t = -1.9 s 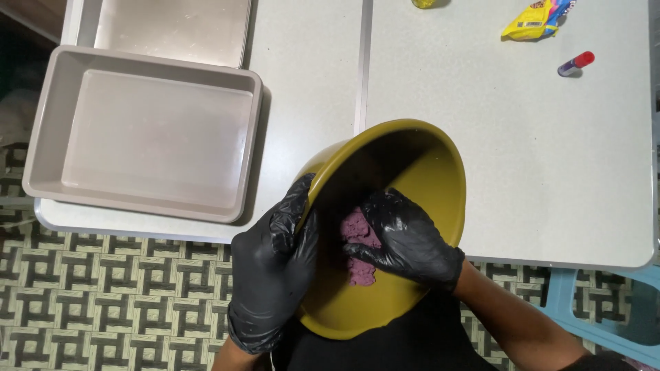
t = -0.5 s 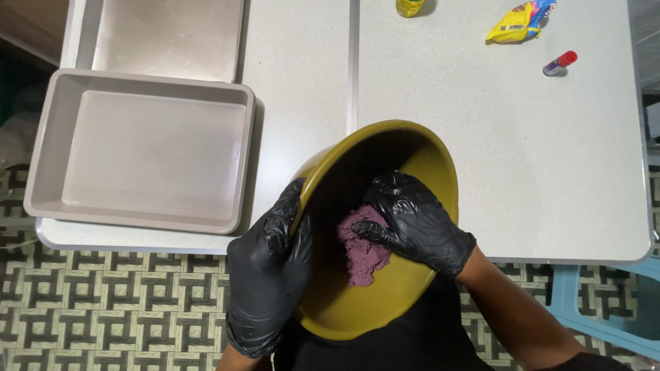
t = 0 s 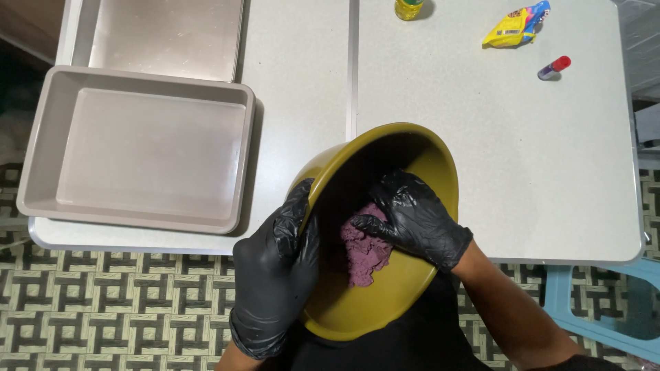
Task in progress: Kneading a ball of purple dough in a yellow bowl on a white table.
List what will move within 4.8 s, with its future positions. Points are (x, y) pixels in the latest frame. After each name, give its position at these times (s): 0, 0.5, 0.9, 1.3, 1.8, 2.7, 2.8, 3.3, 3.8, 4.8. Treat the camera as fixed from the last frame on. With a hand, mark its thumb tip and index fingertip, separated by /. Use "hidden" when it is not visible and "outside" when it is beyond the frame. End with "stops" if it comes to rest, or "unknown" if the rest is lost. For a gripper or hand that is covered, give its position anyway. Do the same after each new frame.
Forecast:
yellow plastic bowl: (376, 230) (377, 231) (378, 232) (372, 228) (375, 208) (367, 200) (370, 194) (367, 191) (362, 201) (366, 190)
purple dough: (365, 243) (364, 245) (367, 243) (363, 240) (381, 212) (358, 219) (364, 214) (361, 207) (366, 206) (339, 215)
left hand: (308, 220)/(303, 187) (308, 220)/(304, 189) (306, 219)/(302, 188) (296, 216)/(288, 185) (304, 182)/(298, 161) (290, 182)/(280, 164) (296, 182)/(282, 164) (293, 178)/(278, 159) (278, 184)/(265, 167) (286, 192)/(270, 178)
right hand: (356, 224)/(372, 201) (360, 224)/(363, 196) (373, 225)/(374, 184) (371, 222)/(381, 178) (317, 240)/(318, 209) (373, 247)/(369, 176) (374, 266)/(349, 194) (367, 236)/(340, 200) (367, 218)/(370, 168) (353, 238)/(323, 208)

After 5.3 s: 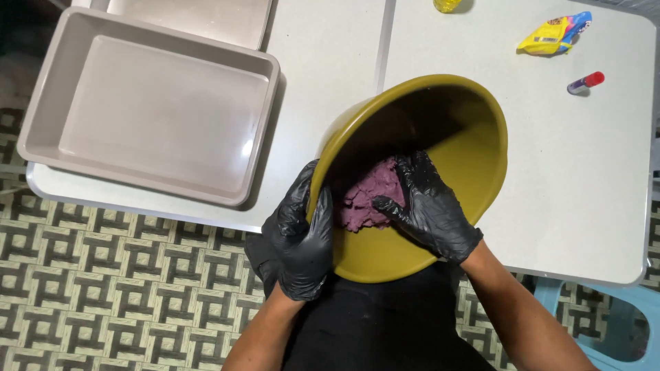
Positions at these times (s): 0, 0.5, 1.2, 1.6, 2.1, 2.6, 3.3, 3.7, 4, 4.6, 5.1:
yellow plastic bowl: (407, 177) (396, 163) (400, 156) (405, 158) (407, 158) (416, 155) (423, 178) (416, 158) (406, 147) (414, 139) (404, 150)
purple dough: (372, 196) (359, 186) (375, 178) (375, 178) (375, 178) (369, 183) (375, 201) (379, 193) (383, 178) (376, 169) (367, 182)
left hand: (320, 184)/(305, 166) (305, 189)/(288, 174) (317, 182)/(299, 168) (326, 184)/(308, 167) (327, 181)/(309, 164) (336, 164)/(319, 145) (326, 165)/(319, 138) (320, 150)/(310, 124) (313, 143)/(304, 118) (323, 135)/(315, 111) (317, 142)/(309, 119)
right hand: (381, 183)/(404, 147) (355, 200)/(379, 157) (422, 167)/(432, 136) (447, 160)/(435, 130) (424, 152)/(417, 129) (356, 209)/(366, 158) (366, 227)/(373, 172) (375, 211)/(390, 152) (382, 199)/(395, 136) (360, 194)/(360, 167) (402, 202)/(384, 161)

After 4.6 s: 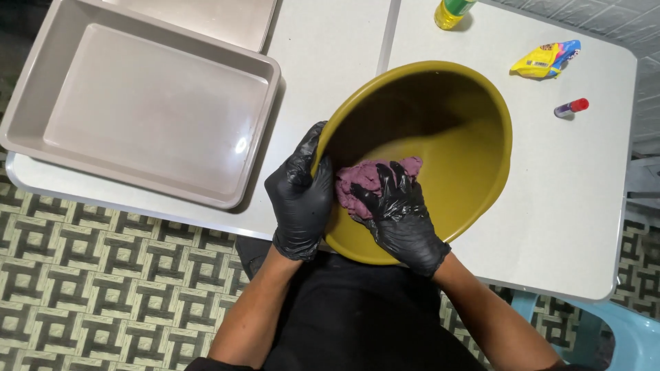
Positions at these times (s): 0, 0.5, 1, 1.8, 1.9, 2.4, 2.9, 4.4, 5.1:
yellow plastic bowl: (412, 163) (403, 173) (422, 178) (406, 210) (402, 212) (391, 199) (396, 197) (405, 197) (387, 182)
purple dough: (373, 187) (367, 202) (380, 203) (357, 238) (359, 240) (402, 212) (367, 223) (364, 233) (348, 213)
left hand: (325, 153)/(319, 129) (319, 159)/(313, 137) (346, 182)/(341, 161) (338, 181)/(328, 162) (327, 183)/(319, 163) (310, 171)/(304, 157) (317, 169)/(310, 155) (330, 171)/(320, 154) (314, 163)/(304, 152)
right hand: (355, 209)/(357, 183) (397, 220)/(382, 181) (374, 217)/(387, 179) (349, 245)/(343, 206) (362, 242)/(353, 203) (397, 242)/(414, 179) (382, 254)/(384, 183) (380, 260)/(332, 200) (344, 232)/(354, 178)

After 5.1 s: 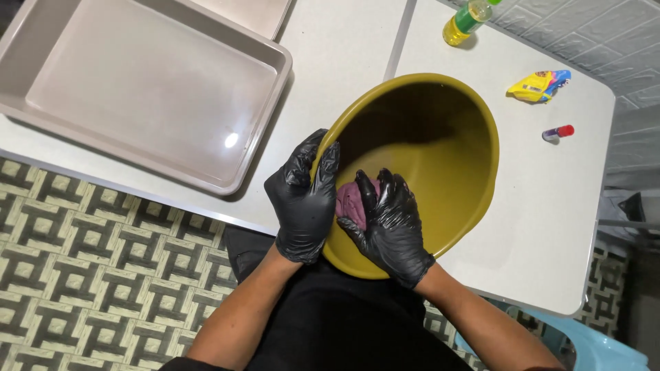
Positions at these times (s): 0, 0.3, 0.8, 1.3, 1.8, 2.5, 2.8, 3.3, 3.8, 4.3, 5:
yellow plastic bowl: (405, 175) (405, 184) (411, 188) (412, 179) (423, 176) (419, 182) (411, 198) (413, 183) (416, 183) (406, 187) (411, 182)
purple dough: (359, 204) (367, 212) (369, 219) (375, 207) (369, 205) (373, 207) (364, 229) (379, 193) (366, 203) (370, 207) (355, 203)
left hand: (334, 149)/(325, 136) (329, 157)/(322, 143) (342, 161)/(334, 147) (336, 158)/(327, 141) (352, 157)/(342, 138) (352, 171)/(339, 152) (341, 170)/(330, 152) (341, 153)/(334, 137) (343, 157)/(336, 143) (328, 164)/(323, 151) (325, 162)/(321, 149)
right hand: (347, 225)/(364, 171) (354, 202)/(375, 150) (347, 222)/(365, 210) (381, 224)/(386, 165) (347, 207)/(354, 178) (345, 218)/(374, 175) (338, 237)/(364, 202) (357, 231)/(378, 176) (354, 210)/(377, 168) (362, 199)/(366, 167) (350, 230)/(363, 182)

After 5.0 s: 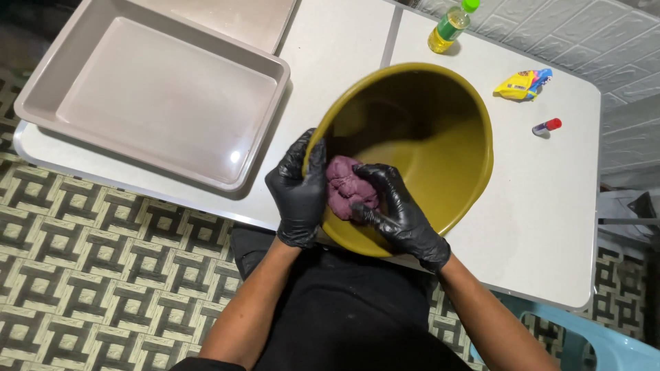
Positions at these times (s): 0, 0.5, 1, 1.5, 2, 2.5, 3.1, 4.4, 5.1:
yellow plastic bowl: (399, 160) (406, 177) (403, 160) (403, 166) (402, 159) (395, 154) (392, 161) (389, 174) (399, 171)
purple dough: (351, 188) (360, 200) (379, 170) (364, 193) (377, 184) (410, 155) (381, 177) (367, 184) (350, 194)
left hand: (320, 146)/(316, 135) (326, 155)/(322, 142) (323, 155)/(315, 144) (321, 159)/(314, 148) (318, 157)/(309, 146) (305, 158)/(295, 146) (304, 164)/(293, 151) (303, 162)/(294, 149) (320, 164)/(310, 150)
right hand: (348, 213)/(357, 168) (340, 206)/(350, 170) (358, 183)/(402, 149) (336, 206)/(354, 170) (350, 180)/(374, 152) (414, 133)/(410, 133) (376, 160)/(387, 149) (347, 179)/(365, 150) (330, 208)/(343, 168)

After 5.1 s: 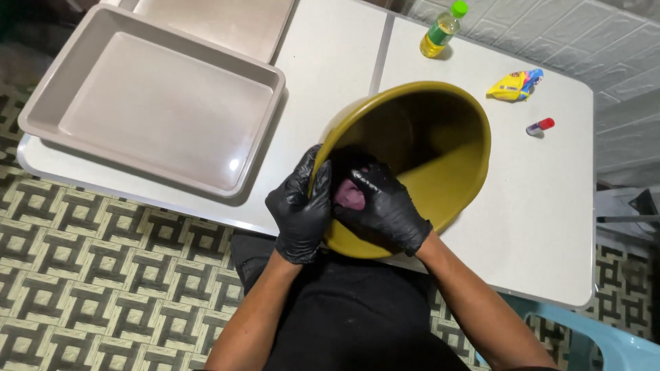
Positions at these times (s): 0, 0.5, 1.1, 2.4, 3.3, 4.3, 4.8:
yellow plastic bowl: (400, 169) (388, 161) (400, 160) (393, 154) (391, 159) (387, 157) (399, 159)
purple dough: (353, 194) (392, 165) (381, 186) (386, 156) (394, 157) (391, 174) (369, 187)
left hand: (323, 163)/(313, 149) (309, 152)/(300, 140) (330, 139)/(323, 125) (320, 135)/(311, 122) (321, 135)/(311, 120) (316, 132)/(305, 117) (335, 135)/(326, 120)
right hand: (333, 208)/(345, 169) (383, 187)/(406, 144) (369, 189)/(384, 160) (371, 185)/(409, 127) (371, 171)/(413, 129) (376, 188)/(407, 147) (370, 179)/(400, 137)

